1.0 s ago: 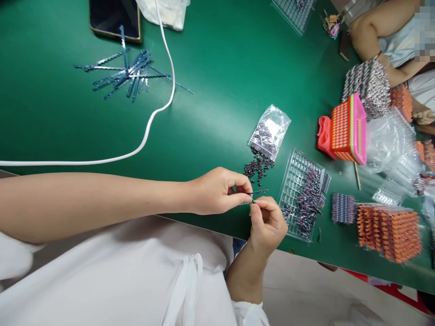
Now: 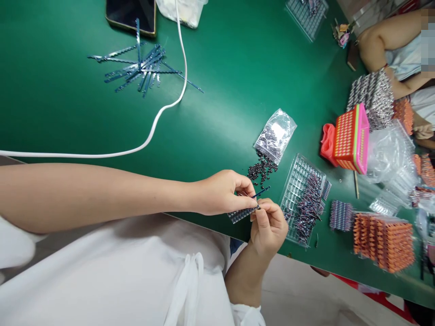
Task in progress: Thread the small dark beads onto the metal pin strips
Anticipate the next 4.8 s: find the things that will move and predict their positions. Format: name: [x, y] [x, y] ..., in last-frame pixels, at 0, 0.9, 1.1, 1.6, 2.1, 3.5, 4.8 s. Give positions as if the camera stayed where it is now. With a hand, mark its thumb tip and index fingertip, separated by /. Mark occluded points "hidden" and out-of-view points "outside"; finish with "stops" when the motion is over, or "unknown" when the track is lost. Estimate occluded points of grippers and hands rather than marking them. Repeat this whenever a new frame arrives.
beaded metal pin strip assembly: [245, 211] [247, 211] [246, 212] [251, 210] [249, 212] [251, 223] [249, 188]
left hand: [257, 206]/[252, 206] [256, 207]/[250, 209] [255, 208]/[249, 210] [252, 207]/[246, 213] [250, 210]/[244, 218] [251, 222]/[250, 225] [257, 186]/[251, 188]
right hand: [259, 208]/[258, 210] [259, 209]/[258, 212] [257, 211]/[257, 212] [252, 212]/[253, 210] [250, 213]/[251, 211] [261, 218]/[258, 217] [257, 195]/[254, 191]

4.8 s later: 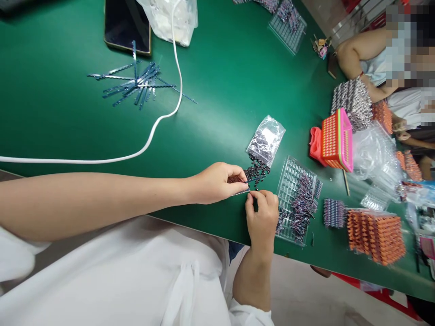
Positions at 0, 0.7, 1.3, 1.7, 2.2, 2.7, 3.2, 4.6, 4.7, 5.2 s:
beaded metal pin strip assembly: [243, 190] [253, 208] [250, 206] [247, 203] [250, 205] [250, 205] [249, 207] [246, 208] [245, 208] [244, 212]
left hand: [250, 188]/[245, 190] [256, 211]/[254, 210] [255, 204]/[254, 205] [255, 201]/[251, 201] [253, 204]/[254, 203] [253, 206]/[254, 204] [253, 207]/[253, 206] [251, 205]/[247, 208] [252, 206]/[246, 209] [251, 209]/[244, 215]
right hand: [252, 197]/[248, 193] [258, 207]/[259, 206] [255, 207]/[259, 204] [254, 205]/[257, 204] [259, 208]/[258, 208] [258, 208]/[257, 208] [258, 207]/[257, 208] [254, 210]/[251, 211] [253, 210]/[251, 211] [250, 212]/[251, 211]

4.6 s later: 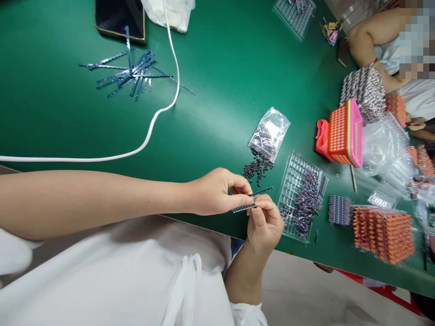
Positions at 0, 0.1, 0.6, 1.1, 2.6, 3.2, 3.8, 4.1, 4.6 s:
beaded metal pin strip assembly: [247, 205] [247, 205] [245, 209] [246, 210] [246, 182] [246, 178] [246, 184] [253, 204] [253, 204]
left hand: [253, 202]/[248, 205] [254, 203]/[248, 206] [253, 206]/[246, 212] [249, 207]/[243, 214] [254, 177]/[247, 181] [252, 173]/[247, 176] [252, 181]/[249, 184] [257, 201]/[256, 202] [258, 202]/[257, 201]
right hand: [256, 207]/[253, 208] [255, 208]/[253, 208] [252, 209]/[253, 208] [248, 211]/[250, 209] [299, 219]/[300, 215] [253, 193]/[251, 183] [255, 195]/[252, 196] [263, 202]/[260, 205] [261, 205]/[265, 203]

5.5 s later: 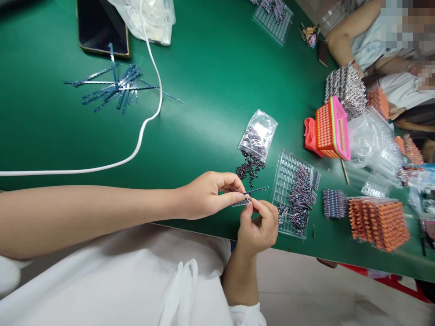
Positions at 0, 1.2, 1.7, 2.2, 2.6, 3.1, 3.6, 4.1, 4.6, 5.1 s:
beaded metal pin strip assembly: [244, 200] [245, 202] [245, 203] [242, 206] [240, 207] [240, 208] [239, 208] [236, 212] stops
left hand: [246, 197]/[245, 199] [247, 200]/[246, 201] [247, 201]/[245, 202] [246, 203]/[245, 201] [245, 203]/[241, 204] [245, 203]/[241, 205] [243, 203]/[238, 207] [239, 207]/[233, 215] [238, 208]/[232, 216] [239, 206]/[233, 212]
right hand: [249, 203]/[252, 202] [253, 205]/[252, 206] [253, 205]/[252, 207] [251, 206]/[251, 207] [250, 206]/[248, 208] [251, 206]/[248, 207] [249, 206]/[248, 207] [242, 211]/[242, 210] stops

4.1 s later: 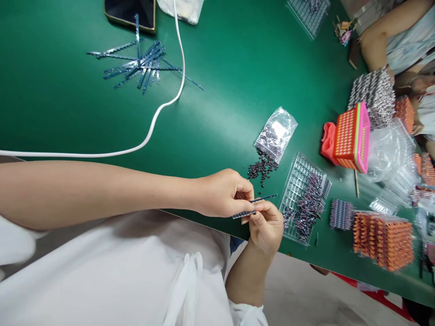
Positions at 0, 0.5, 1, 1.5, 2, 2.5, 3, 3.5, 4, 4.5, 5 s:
beaded metal pin strip assembly: [247, 212] [245, 212] [245, 210] [253, 202] [247, 216] [251, 180] [250, 167] [250, 165] [250, 166] [250, 169] [251, 170]
pile of small dark beads: [263, 167] [263, 167] [263, 167] [263, 167] [263, 167] [263, 167] [264, 167] [257, 169] [260, 176] [263, 185] [263, 185]
left hand: [252, 208]/[245, 215] [251, 209]/[244, 216] [251, 207]/[244, 211] [255, 202]/[252, 203] [251, 216]/[247, 217] [258, 178]/[251, 180] [258, 164]/[252, 165] [256, 160]/[252, 162] [257, 162]/[252, 163] [257, 166]/[252, 167] [258, 167]/[251, 169]
right hand: [254, 212]/[253, 210] [251, 212]/[252, 210] [252, 209]/[251, 208] [260, 205]/[258, 204] [256, 218]/[253, 217] [302, 221]/[300, 218] [274, 180]/[277, 164] [257, 180]/[258, 164] [247, 181]/[246, 164] [261, 208]/[260, 194] [257, 205]/[255, 194]

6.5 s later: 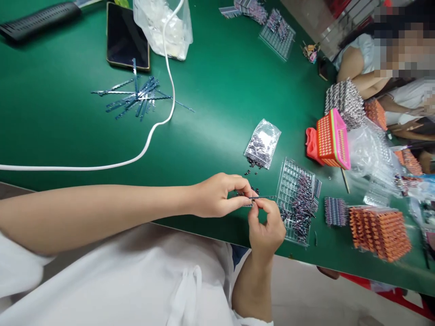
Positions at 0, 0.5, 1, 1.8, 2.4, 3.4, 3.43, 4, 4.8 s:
beaded metal pin strip assembly: [250, 200] [252, 207] [251, 208] [250, 207] [252, 204] [251, 203] [251, 203] [247, 210] [242, 215]
left hand: [251, 202]/[252, 203] [250, 208]/[251, 211] [249, 208]/[253, 211] [249, 207]/[251, 209] [253, 204]/[251, 201] [252, 203]/[250, 204] [252, 203]/[250, 204] [251, 206]/[245, 207] [246, 211]/[241, 216]
right hand: [255, 205]/[254, 204] [257, 207]/[260, 205] [257, 204]/[260, 202] [255, 203]/[258, 201] [258, 207]/[258, 209] [256, 207]/[257, 209] [256, 207]/[256, 209] [254, 209]/[252, 212] [247, 215]/[248, 214]

